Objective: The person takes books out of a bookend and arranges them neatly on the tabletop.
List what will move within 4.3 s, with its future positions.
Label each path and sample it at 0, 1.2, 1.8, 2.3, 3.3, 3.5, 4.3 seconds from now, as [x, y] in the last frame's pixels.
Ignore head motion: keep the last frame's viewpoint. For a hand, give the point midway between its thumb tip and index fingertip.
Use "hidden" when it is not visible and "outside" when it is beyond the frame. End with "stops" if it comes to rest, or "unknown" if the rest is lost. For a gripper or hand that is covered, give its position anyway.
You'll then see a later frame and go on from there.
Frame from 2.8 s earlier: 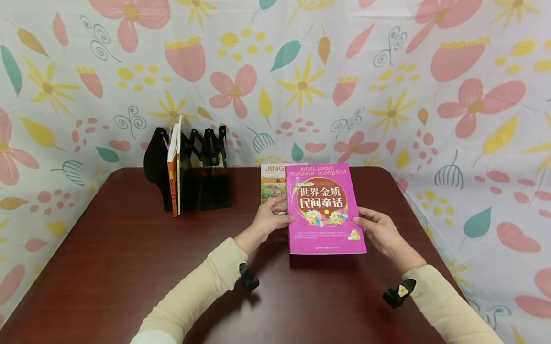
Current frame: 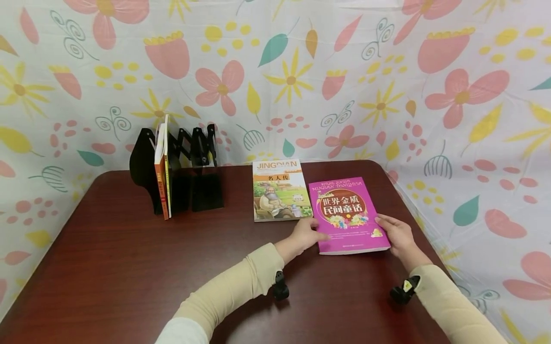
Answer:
magenta fairy-tale book: [346, 214] [345, 217] [345, 215] [343, 210] [338, 197] [338, 196] [334, 189]
left hand: [334, 231] [343, 248] [343, 250] unknown
right hand: [383, 215] [371, 247] [368, 249] [368, 244] [358, 229] [356, 227] [351, 220]

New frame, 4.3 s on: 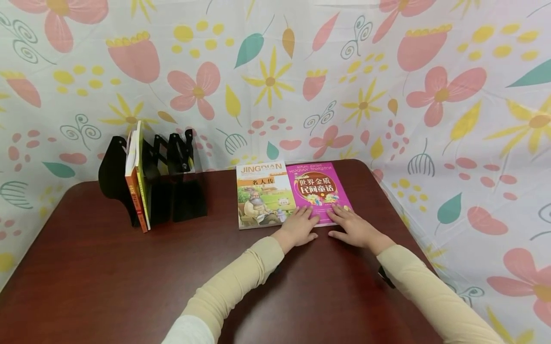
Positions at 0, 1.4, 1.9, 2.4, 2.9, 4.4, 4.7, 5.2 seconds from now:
left hand: [328, 226] [326, 220] [314, 210] [300, 199] [277, 187] [190, 183] [170, 181] [153, 171]
right hand: [338, 222] [336, 217] [338, 212] [337, 197] [312, 187] [249, 159] [235, 156] [214, 156]

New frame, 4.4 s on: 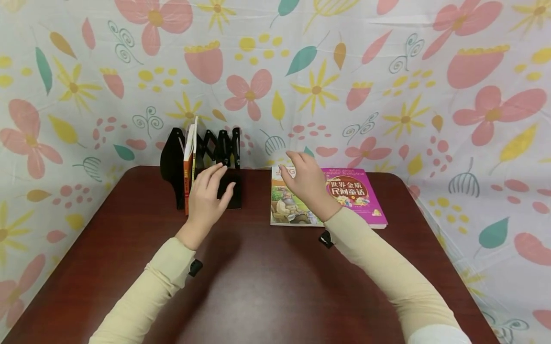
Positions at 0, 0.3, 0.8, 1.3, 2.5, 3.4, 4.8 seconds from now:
yellow giraffe book: [194, 156] [194, 156] [194, 156] [194, 156] [191, 147] [185, 154] [171, 163]
left hand: [239, 175] [221, 171] [209, 161] [208, 152] [208, 151] [199, 159] [165, 172]
right hand: [292, 159] [279, 155] [260, 154] [251, 155] [247, 157] stops

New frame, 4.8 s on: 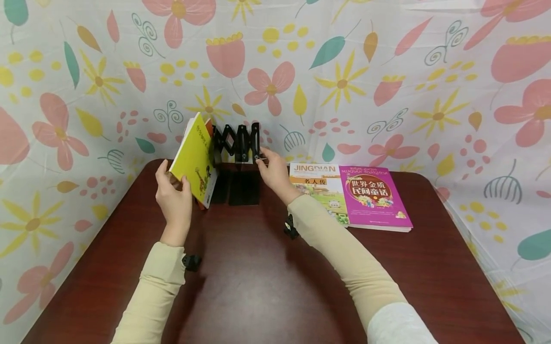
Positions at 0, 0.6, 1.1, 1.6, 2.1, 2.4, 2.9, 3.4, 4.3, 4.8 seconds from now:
yellow giraffe book: [195, 162] [195, 163] [192, 165] [191, 169] [189, 173] [187, 175] [186, 181] [189, 189] [197, 195] [214, 196]
left hand: [185, 168] [189, 175] [185, 180] [180, 184] [176, 186] [172, 187] [165, 189] [163, 197] [167, 197] [185, 191]
right hand: [267, 153] [267, 153] [266, 153] [267, 153] [267, 153] [262, 151] [247, 158] [232, 165] [242, 182] [259, 186]

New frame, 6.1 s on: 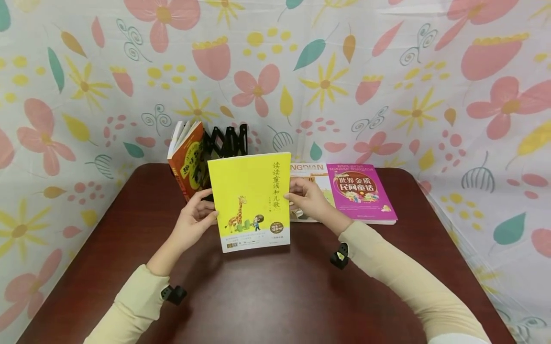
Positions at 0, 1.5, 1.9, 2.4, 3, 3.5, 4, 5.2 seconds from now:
yellow giraffe book: [251, 202] [301, 247] [307, 257] [311, 266] stops
left hand: [225, 201] [276, 235] [282, 242] [286, 251] [287, 255] [290, 256] [288, 255] [280, 244]
right hand: [293, 193] [338, 235] [342, 244] [345, 253] [345, 258] [346, 254] [347, 252] [340, 240]

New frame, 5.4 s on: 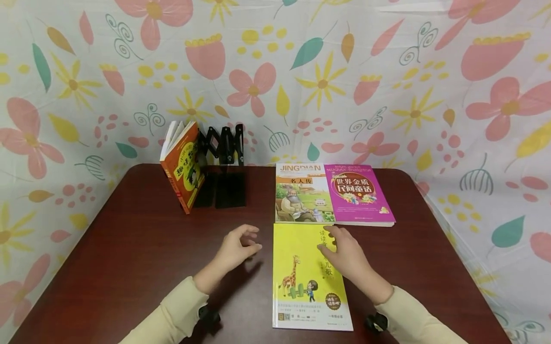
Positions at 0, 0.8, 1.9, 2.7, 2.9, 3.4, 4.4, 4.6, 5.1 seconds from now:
left hand: [268, 239] [229, 209] [192, 196] [186, 186] [186, 184] [184, 183] [183, 186] [185, 190] [188, 189]
right hand: [331, 236] [304, 205] [265, 156] [249, 154] stops

